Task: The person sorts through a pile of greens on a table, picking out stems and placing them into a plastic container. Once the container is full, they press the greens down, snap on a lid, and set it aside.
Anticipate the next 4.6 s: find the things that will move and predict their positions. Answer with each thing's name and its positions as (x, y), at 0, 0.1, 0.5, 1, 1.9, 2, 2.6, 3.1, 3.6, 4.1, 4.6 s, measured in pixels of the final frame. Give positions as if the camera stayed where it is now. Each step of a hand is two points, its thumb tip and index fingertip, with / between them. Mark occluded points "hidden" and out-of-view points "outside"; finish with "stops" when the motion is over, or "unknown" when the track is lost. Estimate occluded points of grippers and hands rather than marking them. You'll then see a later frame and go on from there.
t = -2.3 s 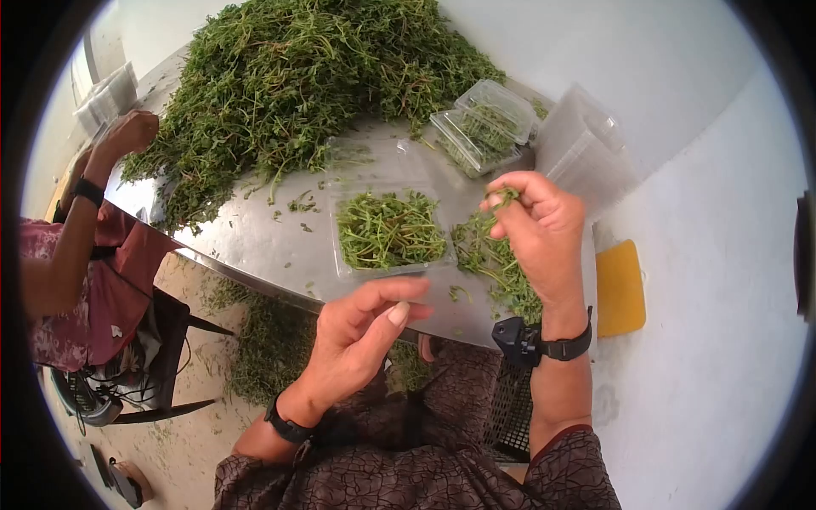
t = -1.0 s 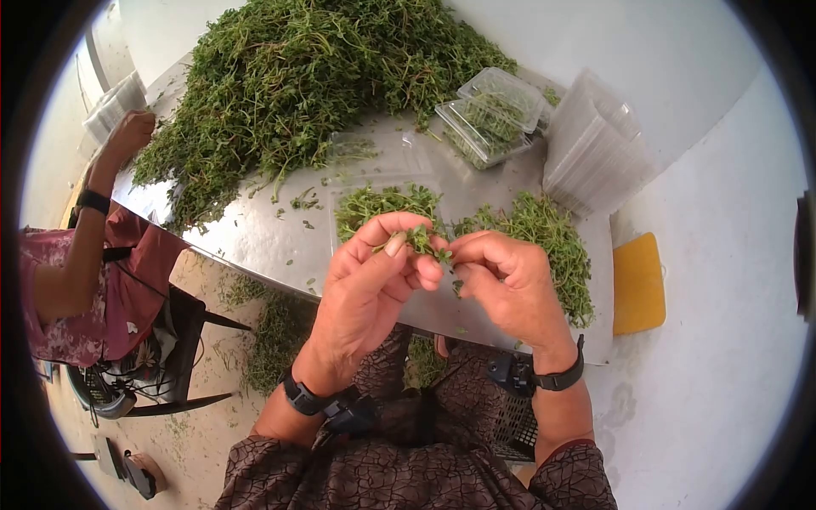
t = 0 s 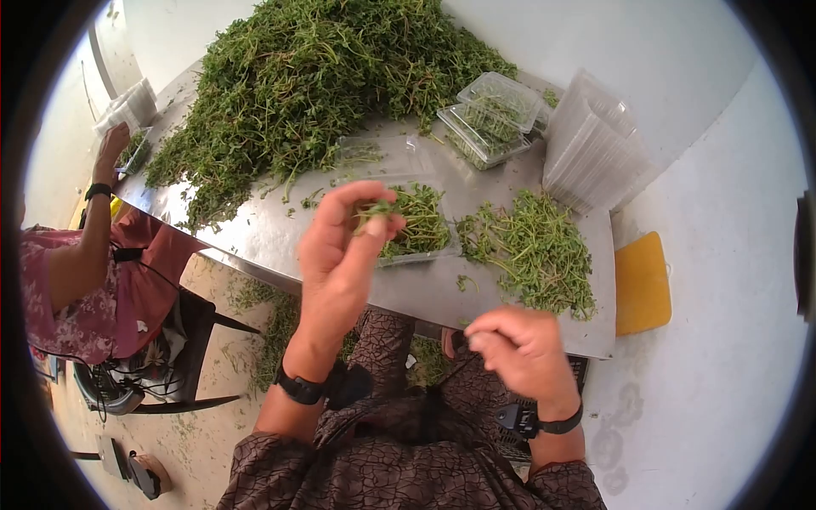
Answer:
branched sprig with broad leaf: hidden hidden hidden hidden hidden hidden hidden hidden hidden (608, 259) (603, 235)
left hand: (371, 221)/(375, 184) (396, 241)/(408, 178) (350, 262)/(364, 215) (369, 293)/(370, 247) (387, 278)/(373, 251) (382, 296)/(376, 271) (397, 346)/(406, 332) (414, 363)/(425, 351) (415, 361)/(425, 351) (402, 349)/(410, 341) (402, 332)/(409, 319)
right hand: (475, 339)/(470, 336) (456, 351)/(453, 346) (440, 372)/(439, 360) (429, 273)/(426, 233) (486, 259)/(483, 233) (511, 263)/(510, 238) (560, 314)/(573, 280) (566, 294)/(567, 290) (564, 295)/(567, 278) (597, 257)/(593, 254) (595, 235)/(590, 226)

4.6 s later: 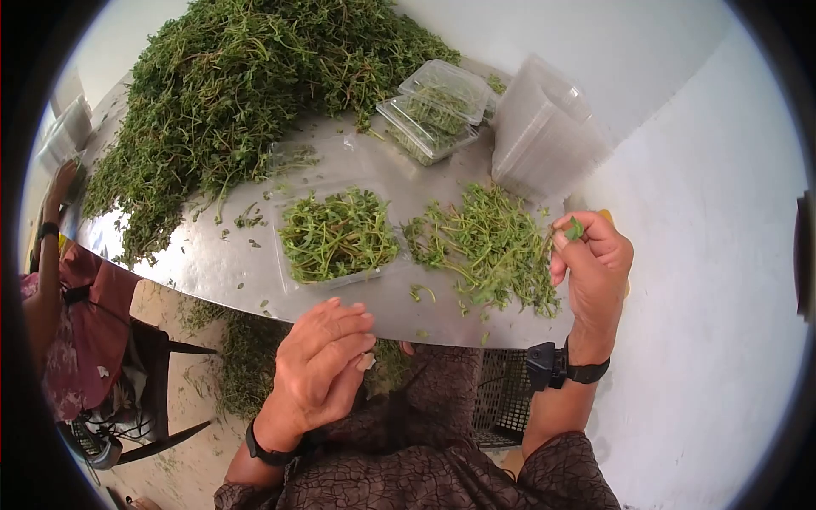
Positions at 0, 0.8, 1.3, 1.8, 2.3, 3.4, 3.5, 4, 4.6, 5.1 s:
branched sprig with broad leaf: (567, 233) (470, 249) (393, 236) (368, 226) hidden hidden hidden hidden hidden hidden
thin green stem: hidden hidden hidden hidden hidden (346, 350) (350, 348) (356, 344) (358, 353) (391, 364)
left hand: (361, 358)/(367, 344) (436, 304)/(424, 232) (337, 280)/(343, 258) (248, 270)/(263, 253) (211, 274)/(237, 255) (328, 349)/(332, 295) (342, 359)/(336, 299) (336, 356)/(346, 347) (360, 363)/(361, 357) (364, 377)/(370, 373)
right hand: (558, 233)/(552, 224) (481, 253)/(471, 239) (403, 231)/(395, 224) (375, 224)/(374, 208) (388, 247)/(382, 225) (382, 354)/(374, 349) (384, 354)/(376, 345) (376, 360)/(377, 351) (376, 367)/(373, 359) (404, 357)/(403, 355)

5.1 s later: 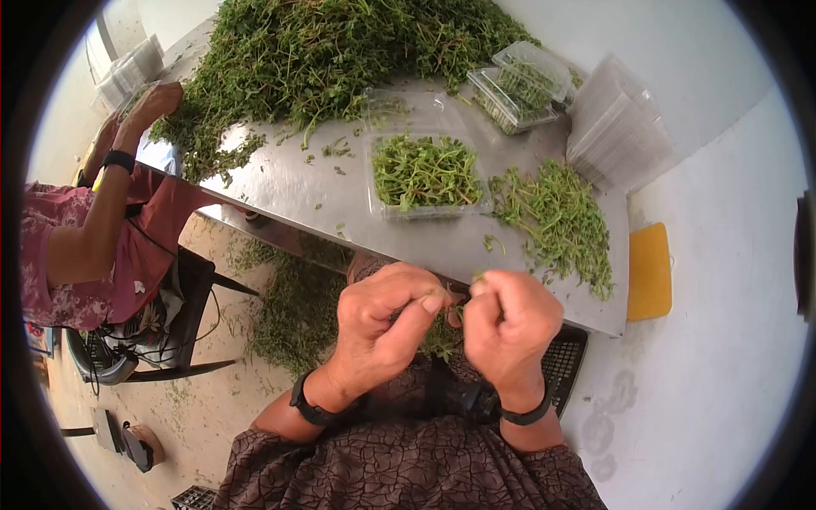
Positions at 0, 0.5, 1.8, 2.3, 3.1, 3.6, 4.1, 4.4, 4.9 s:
thin green stem: (464, 293) (449, 283) hidden hidden hidden hidden hidden hidden hidden
left hand: (436, 301)/(442, 298) (405, 267)/(428, 268) (396, 228)/(404, 186) (435, 235)/(434, 196) (436, 240)/(436, 197) (414, 296)/(414, 275) (434, 317)/(443, 301) stops
right hand: (475, 292)/(477, 286) (462, 290)/(458, 281) (500, 205)/(492, 173) (461, 231)/(464, 198) (451, 204)/(457, 167) (570, 249)/(573, 223) (542, 242)/(548, 219) (533, 240)/(537, 220) (547, 232)/(546, 230)

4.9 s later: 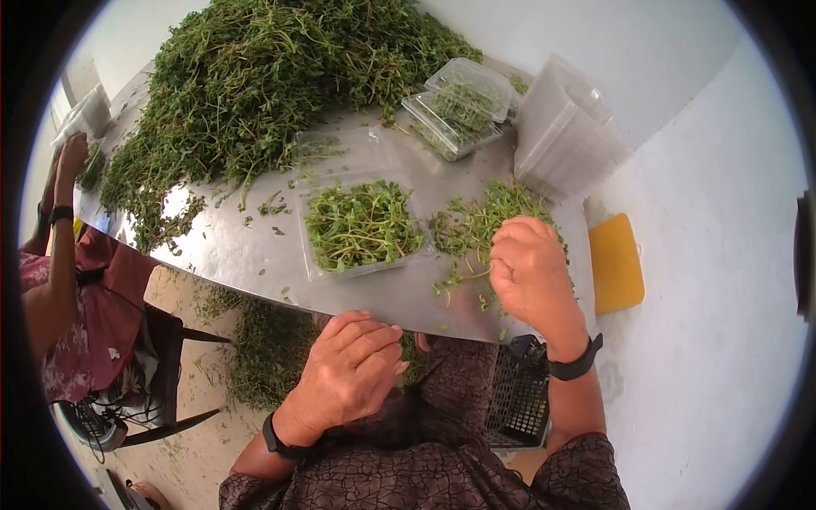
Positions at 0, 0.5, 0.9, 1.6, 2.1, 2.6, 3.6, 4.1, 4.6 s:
small green sprig: (492, 259) (507, 240) (441, 193) hidden hidden hidden hidden hidden hidden
small leafy sprig: hidden (453, 284) (453, 284) (453, 284) (514, 268) hidden hidden hidden hidden
left hand: (392, 365)/(396, 353) (396, 359)/(402, 347) (388, 358)/(388, 347) (387, 362)/(389, 350) (386, 362)/(393, 350) (389, 364)/(404, 326) (343, 239)/(351, 185) (310, 311)/(324, 281) (366, 356)/(379, 350)
right hand: (498, 265)/(497, 263) (513, 230)/(514, 234) (450, 197)/(449, 197) (495, 289)/(492, 266) (506, 270)/(509, 268) (422, 365)/(419, 360) (395, 207)/(387, 188) (545, 260)/(547, 236) (549, 268)/(552, 272)

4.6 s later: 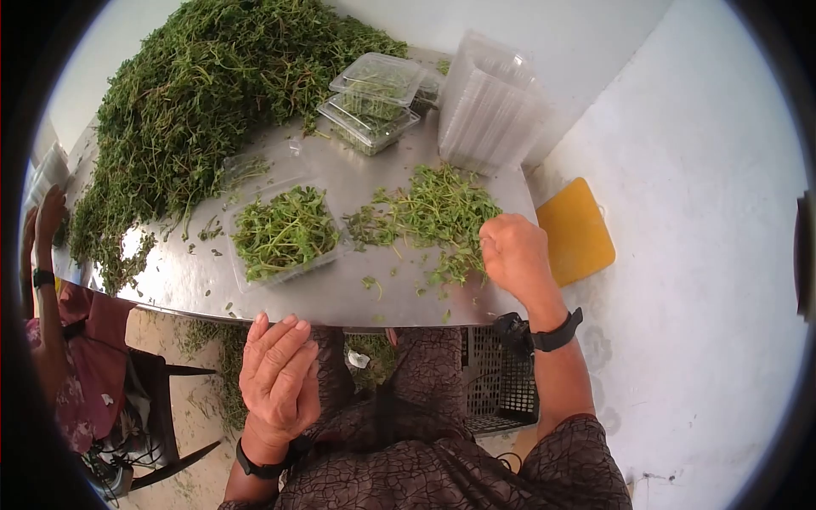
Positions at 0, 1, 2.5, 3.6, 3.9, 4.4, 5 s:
left hand: (302, 356)/(310, 348) (301, 360)/(306, 351) (304, 364)/(308, 349) (246, 306)/(238, 283) (264, 290)/(263, 250) (296, 272)/(283, 227) (290, 288)/(278, 241)
right hand: (487, 242)/(492, 245) (508, 237)/(511, 235) (482, 253)/(494, 254) (329, 191)/(320, 167) (337, 217)/(319, 197) (348, 247)/(332, 229) (336, 250)/(305, 214)

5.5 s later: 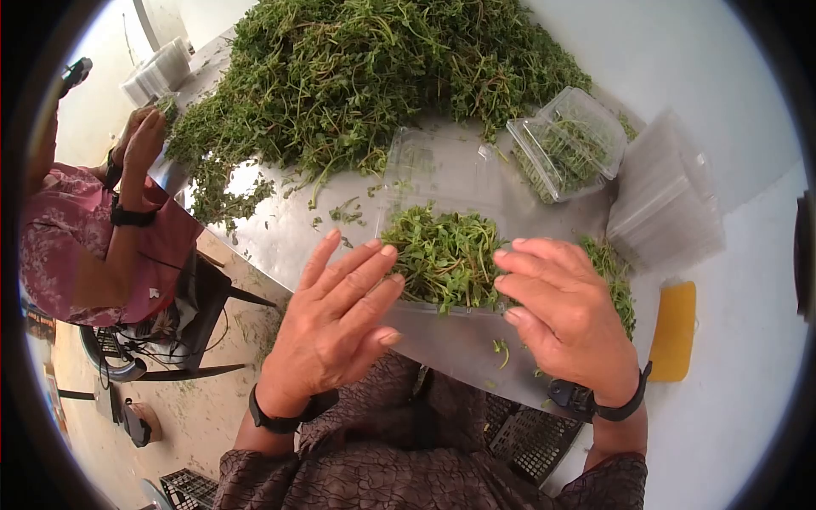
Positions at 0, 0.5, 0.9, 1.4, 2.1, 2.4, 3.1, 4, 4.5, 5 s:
bunch of long-stemmed greens: hidden hidden hidden hidden (574, 274) (589, 292) (617, 278) (574, 322) (558, 357) (591, 333)
left hand: (400, 329)/(397, 281) (405, 339)/(410, 293) (441, 334)/(446, 292) (352, 308)/(362, 274) (342, 298)/(360, 285) (339, 300)/(350, 288) (363, 317)/(373, 307) (505, 368)/(517, 329) (480, 362)/(489, 366) (337, 255)/(365, 237)
right hand: (510, 319)/(507, 292) (480, 331)/(479, 296) (566, 328)/(571, 295) (585, 319)/(597, 303) (575, 297)/(577, 296) (604, 294)/(605, 292) (625, 278)/(626, 275) (595, 316)/(577, 303) (573, 336)/(557, 334) (608, 323)/(598, 316)

